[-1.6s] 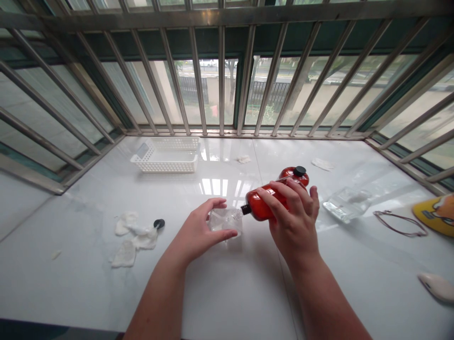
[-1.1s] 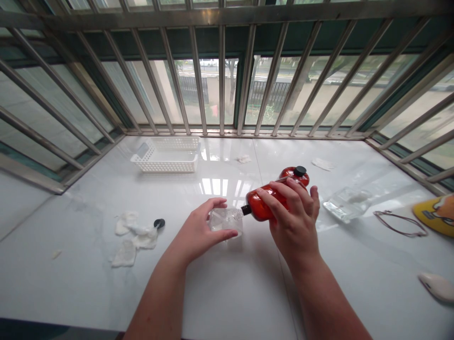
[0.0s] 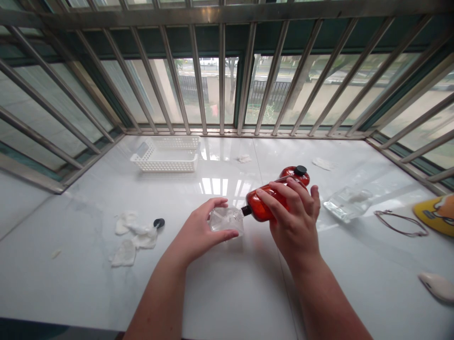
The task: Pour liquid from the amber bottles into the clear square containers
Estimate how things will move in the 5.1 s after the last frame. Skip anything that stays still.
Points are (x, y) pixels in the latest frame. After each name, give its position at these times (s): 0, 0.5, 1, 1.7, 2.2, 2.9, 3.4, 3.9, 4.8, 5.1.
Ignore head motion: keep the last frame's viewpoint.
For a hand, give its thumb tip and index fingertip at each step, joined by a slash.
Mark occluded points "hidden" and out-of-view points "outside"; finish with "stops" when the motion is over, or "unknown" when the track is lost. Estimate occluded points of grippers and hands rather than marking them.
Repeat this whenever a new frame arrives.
amber bottle: (268, 202) (268, 202) (268, 202) (265, 201) (257, 201) (250, 205) (248, 198) (254, 197) (270, 189) (271, 190)
clear square container: (226, 221) (226, 221) (227, 221) (227, 219) (223, 212) (213, 203) (210, 199) (216, 202) (227, 213) (228, 214)
left hand: (238, 232)/(229, 204) (238, 232)/(229, 204) (238, 232)/(229, 204) (238, 231)/(225, 202) (232, 219)/(216, 195) (221, 205)/(202, 189) (217, 202)/(198, 187) (224, 207)/(204, 188) (236, 225)/(219, 196) (237, 226)/(221, 198)
right hand: (277, 203)/(259, 193) (276, 203)/(259, 193) (275, 204)/(259, 192) (268, 203)/(261, 188) (245, 216)/(262, 189) (247, 218)/(250, 194) (241, 211)/(261, 187) (244, 208)/(262, 187) (281, 196)/(266, 177) (280, 195)/(267, 179)

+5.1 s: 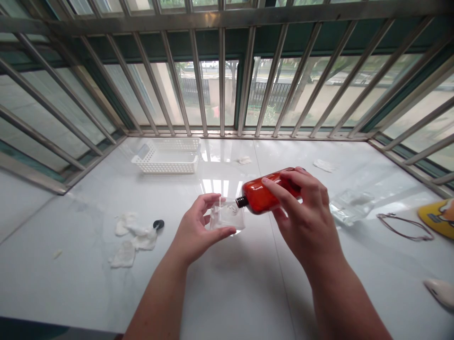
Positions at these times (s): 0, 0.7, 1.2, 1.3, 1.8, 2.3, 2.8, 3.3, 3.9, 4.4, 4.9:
amber bottle: (270, 192) (269, 192) (267, 193) (267, 193) (266, 193) (266, 194) (265, 194) (265, 195) (265, 196) (256, 202) (248, 214)
clear square container: (227, 216) (227, 219) (227, 220) (227, 220) (227, 220) (227, 221) (228, 222) (227, 223) (227, 222) (222, 216) (218, 212)
left hand: (235, 229)/(220, 200) (236, 230)/(223, 202) (238, 232)/(224, 203) (238, 232)/(224, 203) (237, 233)/(224, 204) (237, 233)/(225, 205) (238, 234)/(226, 206) (239, 235)/(226, 207) (238, 234)/(225, 205) (232, 226)/(220, 202) (227, 223)/(212, 199)
right hand: (279, 198)/(265, 181) (282, 198)/(265, 183) (283, 199)/(261, 187) (283, 199)/(261, 188) (281, 199)/(258, 188) (278, 199)/(257, 190) (277, 202)/(254, 191) (276, 202)/(255, 192) (277, 202)/(256, 190) (268, 211)/(261, 189) (248, 228)/(246, 205)

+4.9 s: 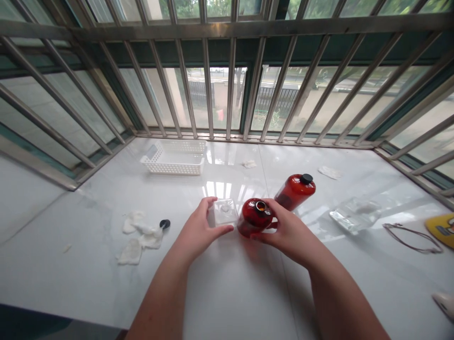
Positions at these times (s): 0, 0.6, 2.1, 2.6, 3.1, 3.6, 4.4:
black bottle cap: (165, 225) (168, 219) (262, 206) stops
left hand: (233, 226)/(218, 201) (162, 221)/(167, 220) (256, 229)/(257, 208) (257, 229)/(257, 207) (255, 229)/(257, 208) (257, 230)/(255, 206) (249, 240)/(247, 205)
right hand: (253, 231)/(252, 208) (256, 239)/(256, 201) (262, 212)/(257, 203) (257, 213)/(272, 211) (277, 202)/(278, 200) (276, 200)/(279, 203) (256, 208)/(256, 198)

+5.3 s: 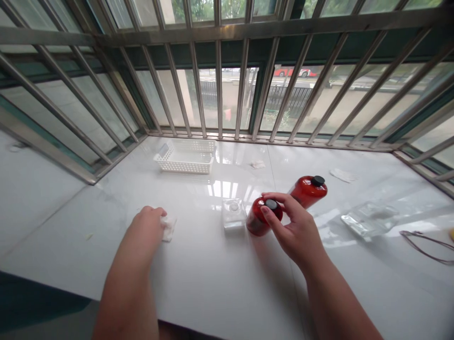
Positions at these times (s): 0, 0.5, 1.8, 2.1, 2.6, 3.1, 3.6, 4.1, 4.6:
white pump head: (166, 225) (181, 189) (235, 206) stops
left hand: (161, 223)/(166, 218) (193, 191)/(186, 185) (244, 217)/(239, 204) (244, 217)/(234, 201) (245, 217)/(235, 201) (244, 217)/(237, 202) (244, 216)/(240, 203) stops

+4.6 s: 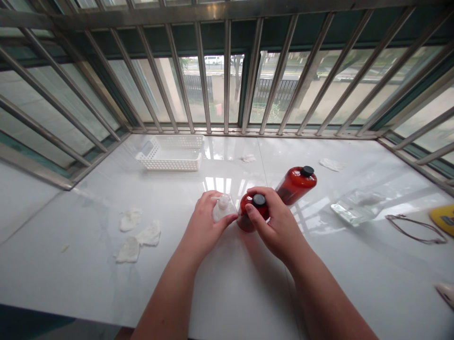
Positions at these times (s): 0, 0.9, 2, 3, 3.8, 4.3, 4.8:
amber bottle: (252, 212) (251, 212) (250, 212) (257, 222) (257, 215) stops
clear square container: (224, 210) (224, 210) (224, 210) (231, 222) (234, 221) (233, 224) (233, 225)
black bottle cap: (259, 200) (259, 200) (258, 200) (269, 214) (269, 207) stops
white pump head: (223, 202) (223, 203) (224, 203) (234, 219) stops
left hand: (235, 214)/(229, 202) (234, 214)/(229, 202) (235, 214)/(230, 202) (246, 229)/(236, 214) (246, 234)/(234, 213) (238, 226)/(238, 207) (242, 224)/(232, 218)
right hand: (250, 206)/(248, 197) (249, 206)/(247, 197) (248, 206)/(248, 196) (261, 210)/(254, 210) (260, 203)/(254, 203) stops

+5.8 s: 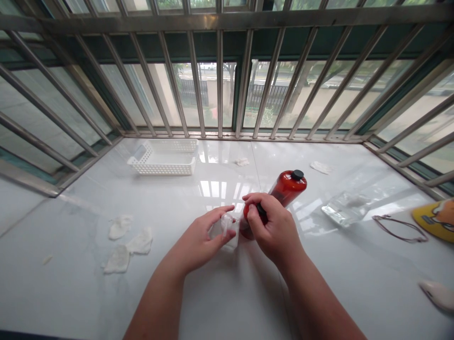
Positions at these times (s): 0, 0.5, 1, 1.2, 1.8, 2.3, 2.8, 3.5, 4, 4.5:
left hand: (238, 233)/(237, 214) (243, 250)/(235, 217) (245, 247)/(234, 218) stops

